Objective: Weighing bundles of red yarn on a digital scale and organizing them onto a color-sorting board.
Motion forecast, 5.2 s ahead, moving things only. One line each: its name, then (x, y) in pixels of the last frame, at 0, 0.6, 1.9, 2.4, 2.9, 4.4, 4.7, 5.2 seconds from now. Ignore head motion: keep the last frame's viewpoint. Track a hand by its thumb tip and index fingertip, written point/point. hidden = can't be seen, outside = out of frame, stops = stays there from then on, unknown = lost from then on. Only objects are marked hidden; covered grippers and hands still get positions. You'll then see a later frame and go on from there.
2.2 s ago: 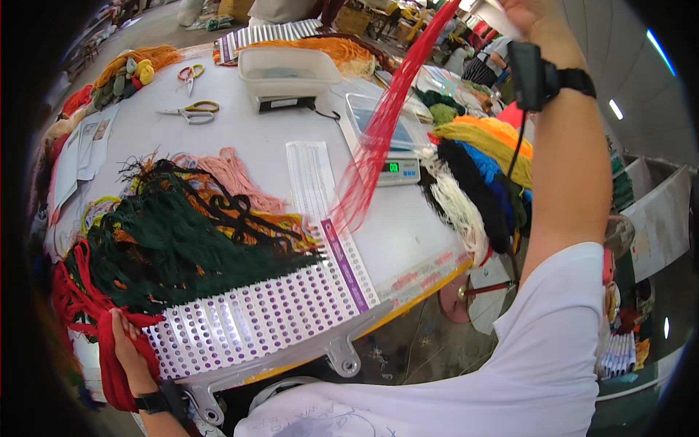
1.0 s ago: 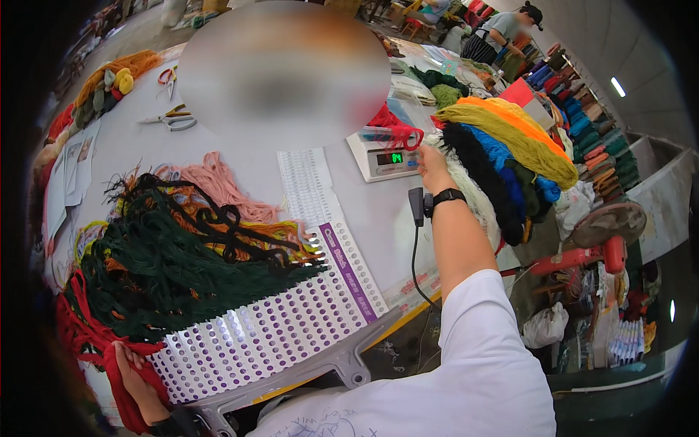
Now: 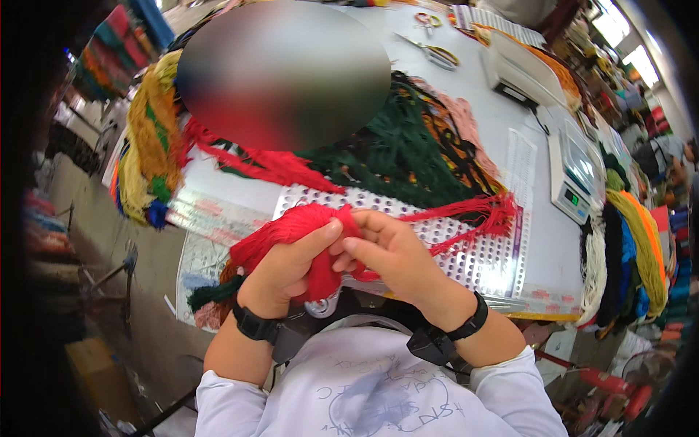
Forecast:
large red yarn skein: (297, 227) (279, 228) (286, 224) (160, 230) (239, 196) (288, 160) (316, 179) (272, 188)
small red yarn bundle: (470, 210) (379, 218) (391, 217) (519, 261) (486, 225) (448, 228) (444, 228) (327, 177)
left hand: (330, 226)/(349, 231) (317, 237)/(333, 201) (321, 234)/(333, 218) (100, 188)/(105, 166) (328, 192)/(338, 192) (322, 160)/(337, 164) (361, 202)/(360, 192) (286, 144)/(281, 148)
right hand: (349, 242)/(335, 226) (340, 246)/(326, 248) (365, 240)/(349, 246) (628, 264)/(623, 259) (375, 193)/(374, 198) (373, 205)/(377, 188) (376, 192)/(376, 168) (371, 203)/(375, 198)

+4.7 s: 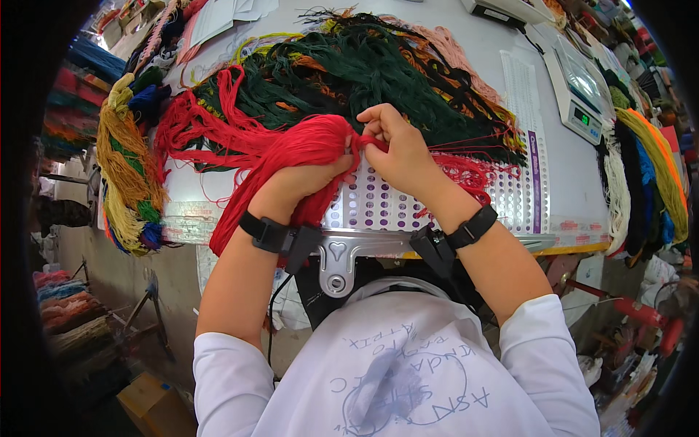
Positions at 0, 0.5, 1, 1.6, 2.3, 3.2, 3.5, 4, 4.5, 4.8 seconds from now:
large red yarn skein: (300, 147) (255, 173) (196, 189) (269, 161) (270, 188) (181, 262) (141, 264) (202, 203) (213, 199) (217, 195)
small red yarn bundle: (459, 172) (308, 143) (262, 144) (221, 110) hidden hidden hidden hidden hidden hidden
small red yarn bundle: hidden hidden hidden hidden (337, 171) (435, 158) (493, 176) (585, 128) (592, 69) (575, 85)
left hand: (356, 160)/(353, 149) (256, 121)/(253, 127) (179, 128)/(177, 138) (269, 110)/(295, 101) (313, 206)/(332, 156) (75, 282)/(71, 262) (72, 254)/(68, 239) (232, 137)/(242, 146) (234, 148)/(245, 157) (239, 145)/(249, 156)
right hand: (371, 145)/(365, 118) (369, 158)/(372, 152) (359, 160)/(364, 148) (342, 162)/(343, 158) (339, 203)/(337, 193) (556, 114)/(551, 113) (636, 151)/(631, 149) unknown

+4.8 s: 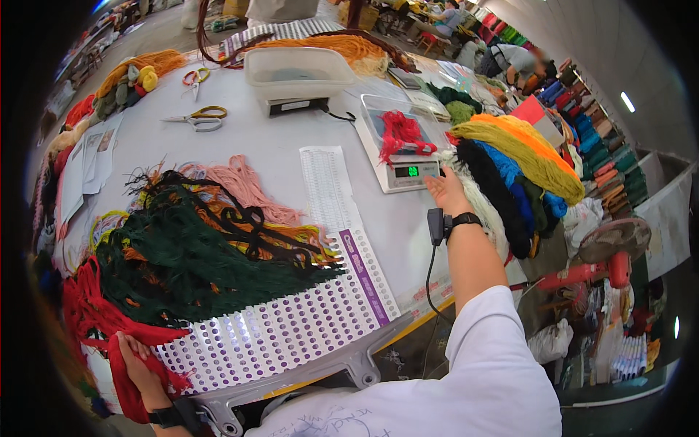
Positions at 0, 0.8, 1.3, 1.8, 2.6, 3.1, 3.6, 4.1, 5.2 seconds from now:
large red yarn skein: (123, 377) (121, 373) (145, 385) (159, 411) (158, 411) (157, 409) (157, 425) (107, 413) (161, 326)
small red yarn bundle: (402, 133) (402, 133) (412, 142) (238, 333) (234, 334) (232, 328) (235, 327) (407, 280) (342, 296)
left hand: (119, 333)/(130, 340) (117, 332)/(127, 341) (104, 341)/(109, 340) (175, 406)/(177, 371) (185, 416)/(175, 368) (190, 412)/(171, 366) outside/(199, 426) unknown
right hand: (444, 165)/(436, 175) (433, 155)/(433, 156) (476, 135)/(473, 142) (197, 407)/(192, 406) (202, 405)/(202, 405) (204, 399)/(203, 399) (253, 362)/(242, 356) (517, 229)/(509, 213) (206, 319)/(211, 320)

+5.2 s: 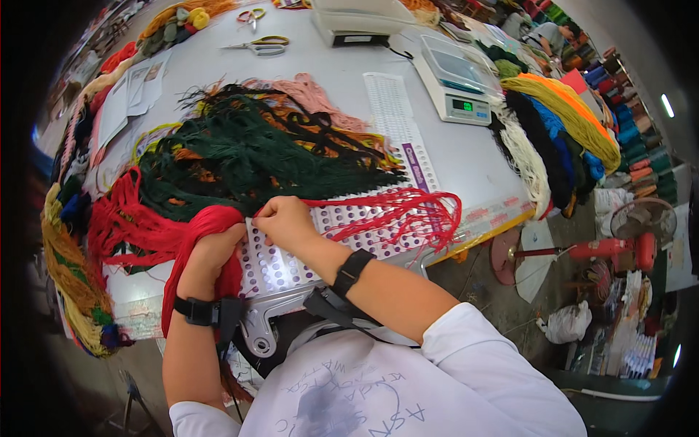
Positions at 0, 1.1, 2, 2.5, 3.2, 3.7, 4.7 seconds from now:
large red yarn skein: (205, 227) (192, 217) (173, 291) (131, 270) (177, 281) (175, 285) (146, 347)
small red yarn bundle: (399, 210) (374, 220) (185, 234) (158, 219) hidden hidden hidden
small red yarn bundle: hidden hidden hidden hidden hidden (235, 260) (298, 204)
left hand: (242, 227)/(244, 238) (210, 207)/(221, 207) (138, 243)/(137, 250) (74, 181)/(80, 186) (194, 278)/(223, 234) (195, 296)/(217, 239) (74, 367)/(68, 350)
right hand: (257, 220)/(262, 222) (268, 220)/(269, 210) (261, 221)/(266, 218) (265, 227)/(265, 209) (228, 279)/(226, 279) (223, 285)/(223, 283) (373, 119)/(366, 124)

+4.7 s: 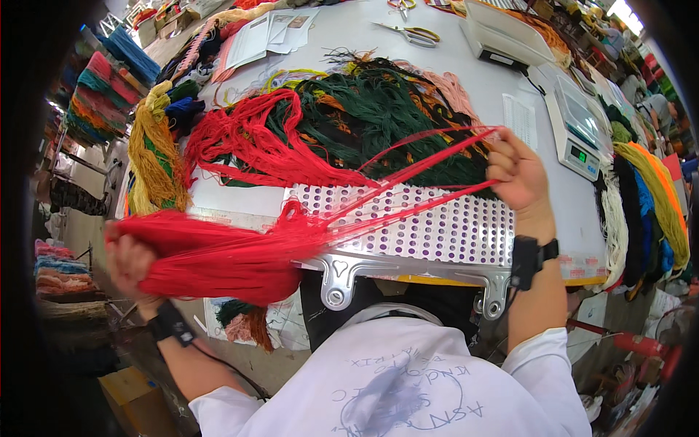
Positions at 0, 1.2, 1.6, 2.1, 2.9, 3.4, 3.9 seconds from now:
large red yarn skein: (208, 258) (233, 223) (252, 211) (252, 206) (283, 208) (242, 233) (244, 230)
small red yarn bundle: (421, 184) (602, 73) (576, 120) (576, 120) (467, 146) (416, 165) (411, 171)
left hand: (110, 244)/(113, 225) (268, 178)/(275, 197) (282, 174)/(286, 191) (277, 173)/(284, 188) (290, 173)/(320, 158) (256, 218)/(282, 189) (275, 226)/(296, 194)

